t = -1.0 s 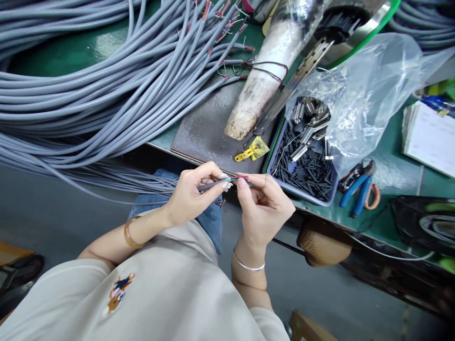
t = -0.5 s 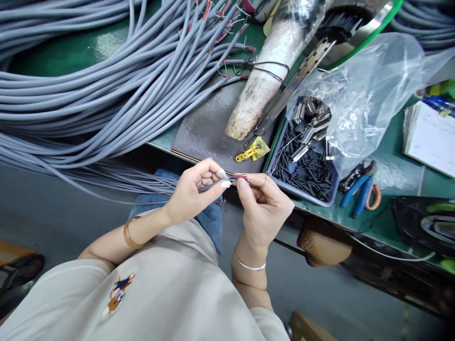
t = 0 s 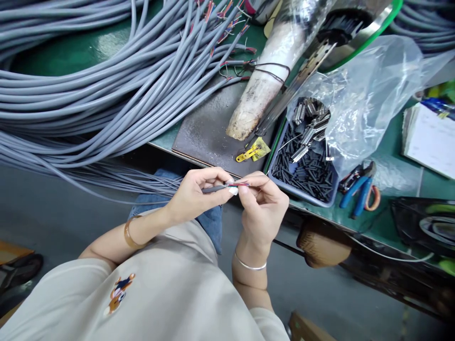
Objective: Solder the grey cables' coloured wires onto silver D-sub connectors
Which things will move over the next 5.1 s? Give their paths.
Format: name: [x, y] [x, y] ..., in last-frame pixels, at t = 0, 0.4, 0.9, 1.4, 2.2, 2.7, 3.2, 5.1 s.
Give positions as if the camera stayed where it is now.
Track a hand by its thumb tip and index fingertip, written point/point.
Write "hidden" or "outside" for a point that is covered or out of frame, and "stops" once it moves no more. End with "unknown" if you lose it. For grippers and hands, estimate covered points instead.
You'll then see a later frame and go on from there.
grey cable with coloured wire ends: [213, 189] [212, 186] [214, 191] [210, 183] [192, 178] [172, 180] [211, 177] [204, 185]
left hand: [239, 196]/[232, 191] [246, 193]/[233, 185] [240, 195]/[229, 193] [240, 183]/[221, 181] [204, 177]/[193, 175] [174, 178]/[178, 173] [229, 177]/[211, 176] [225, 192]/[223, 197]
right hand: [237, 184]/[234, 186] [237, 182]/[234, 182] [268, 180]/[260, 193] [234, 183]/[231, 184] [288, 203]/[274, 197] [240, 215]/[240, 203] [245, 189]/[241, 182] unknown

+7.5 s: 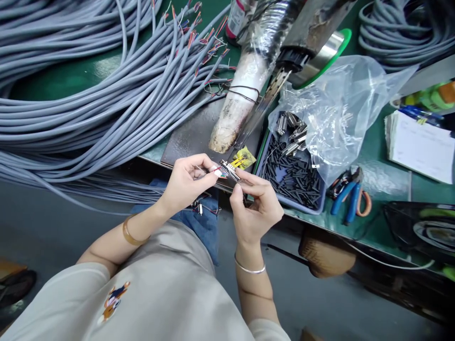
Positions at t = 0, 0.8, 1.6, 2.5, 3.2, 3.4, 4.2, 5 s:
grey cable with coloured wire ends: [203, 174] [203, 172] [203, 173] [203, 173] [203, 178] [202, 174] [202, 176] [195, 185]
silver D-sub connector: [230, 171] [229, 169] [230, 169] [228, 167] [228, 169] [227, 167] [225, 169] [218, 177]
left hand: [224, 175]/[215, 177] [221, 170]/[214, 174] [222, 170]/[215, 174] [219, 172]/[213, 174] [223, 174]/[216, 178] [221, 172]/[213, 175] [220, 174]/[212, 176] [212, 188]/[208, 186]
right hand: [234, 185]/[235, 191] [233, 181]/[233, 188] [228, 179]/[230, 185] [228, 178]/[230, 183] [232, 178]/[236, 183] [227, 178]/[230, 182] [225, 181]/[227, 186] [257, 196]/[267, 193]

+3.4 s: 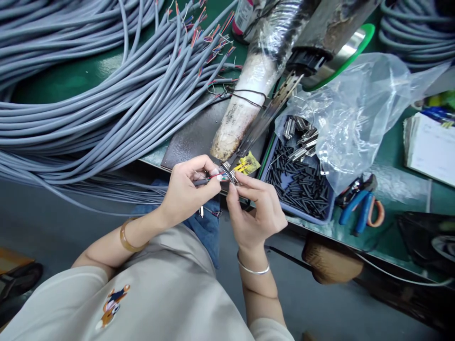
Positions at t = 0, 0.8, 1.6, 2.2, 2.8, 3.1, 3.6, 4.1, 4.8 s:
grey cable with coloured wire ends: [203, 181] [202, 182] [195, 193] [188, 195] [201, 190] [200, 183] [202, 179] [204, 176] [203, 180]
silver D-sub connector: [229, 173] [227, 176] [219, 185] [215, 188] [223, 177] [223, 173] [227, 172] [231, 172] [227, 171]
left hand: [223, 180]/[214, 182] [221, 181]/[213, 183] [212, 197]/[209, 195] [190, 199]/[189, 196] [226, 189]/[214, 188] [219, 178]/[209, 183] [222, 175]/[211, 178] [228, 173]/[212, 176] [223, 178]/[214, 182]
right hand: [229, 185]/[232, 191] [226, 188]/[228, 194] [261, 207]/[271, 204] [221, 202]/[222, 209] [228, 194]/[230, 197] [228, 191]/[230, 197] [231, 186]/[234, 192] stops

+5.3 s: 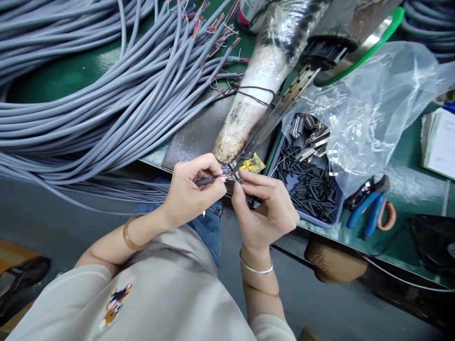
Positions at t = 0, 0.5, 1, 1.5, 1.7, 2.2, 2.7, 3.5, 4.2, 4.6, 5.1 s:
grey cable with coloured wire ends: [205, 181] [203, 184] [204, 182] [206, 181] [206, 181] [205, 181] [206, 181] [204, 191] [194, 219] [190, 214] [194, 204]
silver D-sub connector: [235, 172] [229, 173] [230, 175] [234, 174] [234, 174] [233, 173] [233, 175] [233, 189] [227, 212] [227, 202] [226, 197]
left hand: [223, 179]/[217, 185] [224, 181]/[215, 185] [223, 183]/[215, 185] [227, 179]/[219, 185] [228, 181]/[219, 185] [223, 182]/[219, 188] [221, 182]/[218, 190] [229, 198]/[216, 197] [214, 227]/[212, 220] [214, 215]/[212, 217] [213, 211]/[212, 203]
right hand: [235, 184]/[238, 190] [275, 207]/[284, 199] [234, 188]/[235, 195] [234, 185]/[238, 190] [232, 187]/[237, 193] [231, 185]/[236, 193] [230, 184]/[235, 192] [258, 217]/[254, 225] [233, 207]/[240, 218] [258, 217]/[254, 209] [238, 213]/[238, 217]

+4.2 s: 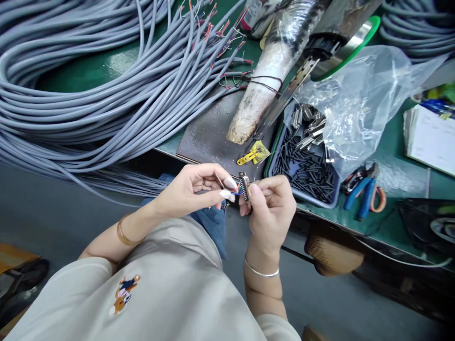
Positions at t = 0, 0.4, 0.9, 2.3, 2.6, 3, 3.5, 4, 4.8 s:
grey cable with coloured wire ends: [215, 192] [208, 192] [211, 184] [215, 175] [217, 168] [218, 164] [218, 165] [220, 162] [216, 187]
silver D-sub connector: [244, 187] [242, 179] [240, 177] [239, 167] [240, 159] [243, 154] [242, 157] [241, 153] [244, 186]
left hand: [235, 196]/[232, 192] [231, 191]/[228, 194] [229, 189]/[227, 182] [241, 175]/[228, 175] [238, 165]/[228, 167] [237, 159]/[229, 163] [237, 161]/[230, 166] [233, 159]/[235, 166] [232, 196]/[233, 190]
right hand: [248, 184]/[253, 194] [272, 189]/[268, 181] [250, 192]/[252, 194] [243, 180]/[245, 179] [242, 176]/[244, 182] [242, 169]/[246, 172] [241, 171]/[245, 177] [242, 165]/[245, 167] unknown

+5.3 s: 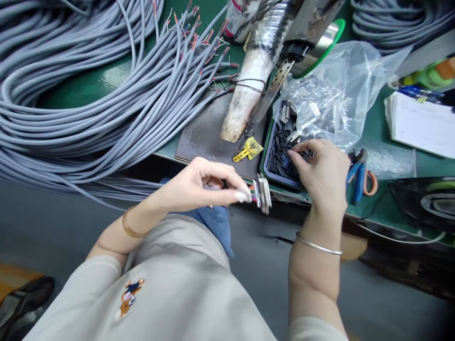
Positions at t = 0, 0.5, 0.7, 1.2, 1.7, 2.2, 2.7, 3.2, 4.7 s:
grey cable with coloured wire ends: [226, 192] [215, 184] [216, 186] [216, 190] [217, 192] [218, 178] [213, 168] [216, 159] [216, 162]
silver D-sub connector: [264, 194] [242, 177] [243, 177] [241, 176] [243, 179] [242, 171] [235, 156] stops
small black heat-shrink sleeve: hidden [250, 179] [249, 180] [239, 183] [229, 191] hidden hidden hidden hidden
left hand: [247, 202]/[246, 202] [234, 184]/[236, 185] [233, 186]/[237, 187] [231, 194]/[233, 182] [227, 196]/[228, 180] [235, 181]/[229, 180] [233, 167]/[226, 168] [236, 158]/[226, 160] [235, 163]/[228, 164]
right hand: [289, 149]/[295, 153] [255, 177]/[249, 183] [255, 177]/[251, 182] [242, 182]/[244, 189] [231, 189]/[235, 194] [264, 184]/[269, 181] [242, 172]/[247, 178] [245, 161]/[249, 168] [242, 163]/[245, 168]

